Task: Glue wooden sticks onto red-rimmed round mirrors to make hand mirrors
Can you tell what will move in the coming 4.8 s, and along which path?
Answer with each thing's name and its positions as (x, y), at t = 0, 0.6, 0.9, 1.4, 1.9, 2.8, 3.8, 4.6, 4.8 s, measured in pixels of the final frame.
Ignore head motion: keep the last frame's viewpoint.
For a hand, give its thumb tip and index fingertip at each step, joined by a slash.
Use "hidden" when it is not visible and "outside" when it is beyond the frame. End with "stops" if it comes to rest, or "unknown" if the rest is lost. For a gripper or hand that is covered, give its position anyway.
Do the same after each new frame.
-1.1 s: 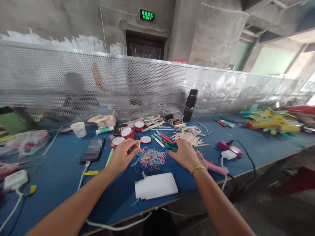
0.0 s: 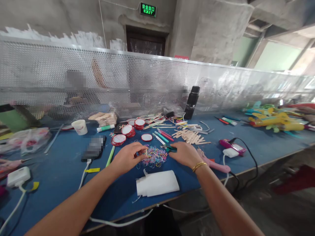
pink hot glue gun: (210, 163) (210, 163) (210, 163) (210, 163) (204, 161) (189, 143) (163, 151) stops
green-handled pliers: (170, 149) (172, 149) (177, 158) (175, 151) (183, 152) stops
short wooden stick piece: (146, 151) (145, 151) (141, 144) (135, 135) (135, 136) (139, 144) (141, 146) stops
left hand: (148, 156)/(148, 151) (146, 154)/(148, 150) (143, 147)/(143, 143) (137, 138)/(136, 136) (137, 139)/(137, 136) (139, 146)/(142, 142) (141, 151)/(144, 146) stops
right hand: (171, 151)/(170, 148) (174, 152)/(175, 148) (172, 145)/(175, 140) (175, 154)/(173, 153) (211, 157)/(205, 153) (188, 151)/(184, 144) (170, 157)/(160, 165) stops

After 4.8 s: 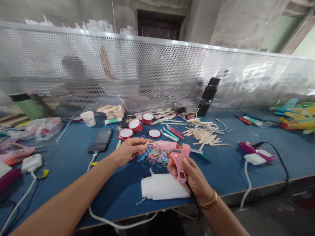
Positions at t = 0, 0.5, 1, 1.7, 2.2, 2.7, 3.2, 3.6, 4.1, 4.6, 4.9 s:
pink hot glue gun: (176, 153) (176, 152) (177, 153) (175, 154) (180, 152) (222, 154) (229, 167) (229, 168) stops
short wooden stick piece: (147, 143) (147, 143) (147, 143) (147, 143) (146, 142) (145, 139) (141, 136) (136, 132) (130, 127) stops
red-rimmed round mirror with a stub handle: (131, 157) (131, 157) (131, 157) (131, 157) (131, 157) (131, 157) (131, 157) (131, 157) (131, 157) (124, 156) (141, 147)
left hand: (147, 148)/(151, 142) (147, 148)/(150, 142) (147, 148)/(150, 142) (147, 147)/(150, 141) (147, 146)/(149, 141) (145, 143)/(148, 137) (140, 139)/(144, 133) (135, 135)/(140, 130) (130, 130)/(133, 125) (127, 129)/(131, 124) (129, 130)/(133, 126)
right hand: (182, 158)/(169, 167) (182, 157)/(170, 167) (181, 157)/(171, 167) (181, 159)/(171, 170) (187, 157)/(168, 161) (227, 164)/(223, 154) (235, 172)/(234, 166) (210, 152)/(208, 148) (125, 167)/(135, 152) (122, 161)/(131, 149) (141, 152)/(145, 138)

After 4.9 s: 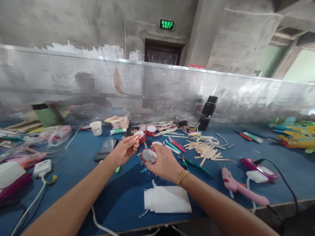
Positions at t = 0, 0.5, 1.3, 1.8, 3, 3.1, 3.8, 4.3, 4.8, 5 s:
left hand: (137, 140)/(140, 136) (138, 143)/(142, 140) (138, 144)/(143, 141) (138, 144)/(143, 141) (137, 141)/(144, 141) (138, 141)/(143, 141) (137, 141)/(141, 142) (136, 138)/(141, 141) (142, 141)/(142, 143) (145, 143)/(142, 144)
right hand: (147, 162)/(150, 149) (151, 170)/(153, 156) (150, 171)/(152, 158) (150, 170)/(152, 158) (150, 169)/(153, 159) (150, 169)/(153, 159) (149, 168)/(152, 158) (150, 167)/(153, 156) (151, 165)/(152, 156) (152, 167)/(150, 156)

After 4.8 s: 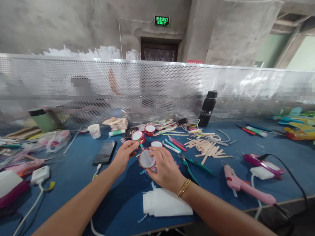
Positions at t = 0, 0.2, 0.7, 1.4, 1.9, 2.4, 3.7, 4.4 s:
red-rimmed round mirror with a stub handle: (147, 159) (146, 160) (146, 162) (150, 157) (157, 148) (161, 137) hidden hidden
left hand: (139, 143)/(139, 144) (141, 145)/(140, 146) (139, 145)/(139, 149) (136, 141)/(138, 140) (128, 138)/(127, 144) (110, 132)/(116, 141) (129, 139)/(132, 143) (137, 143)/(138, 149)
right hand: (149, 167)/(149, 157) (150, 169)/(148, 158) (149, 170)/(147, 160) (152, 165)/(151, 153) (157, 155)/(160, 143) (160, 143)/(163, 133) (163, 127)/(160, 120) (166, 124)/(166, 121)

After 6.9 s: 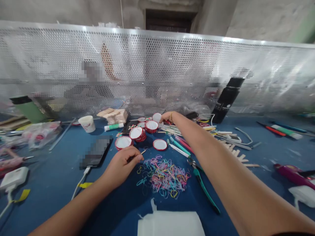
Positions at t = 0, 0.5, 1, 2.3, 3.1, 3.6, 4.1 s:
red-rimmed round mirror: (157, 118) (156, 105) (24, 155) (34, 182) stops
red-rimmed round mirror: hidden (154, 114) (69, 152) (72, 150) stops
red-rimmed round mirror: hidden hidden outside (22, 160) stops
left hand: (142, 156)/(142, 163) (149, 172)/(146, 178) (148, 172)/(146, 178) (144, 159)/(138, 168) (174, 164)/(173, 167) (155, 158)/(148, 167) (152, 155)/(146, 166)
right hand: (159, 122)/(161, 121) (150, 116)/(154, 118) (79, 112)/(90, 115) (182, 134)/(179, 135) (153, 158)/(151, 156) (193, 132)/(193, 134) (182, 147)/(181, 147)

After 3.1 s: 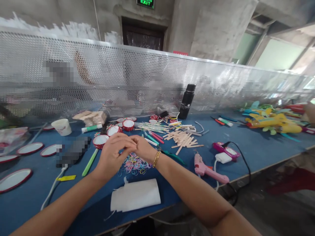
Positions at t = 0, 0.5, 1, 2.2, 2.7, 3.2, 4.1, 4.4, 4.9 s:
red-rimmed round mirror: (135, 140) (135, 140) (135, 140) (122, 153) (122, 153) (127, 146) (135, 133) (129, 139) (129, 144)
left hand: (135, 147)/(136, 149) (124, 146)/(120, 154) (122, 145)/(118, 154) (122, 146)/(123, 143) (114, 141)/(118, 143) (140, 164)/(141, 153) (113, 139)/(112, 154) (125, 146)/(122, 139) (116, 139)/(120, 144)
right hand: (124, 148)/(123, 147) (157, 127)/(158, 129) (153, 141)/(152, 141) (121, 151)/(121, 145) (123, 149)/(124, 150) unknown

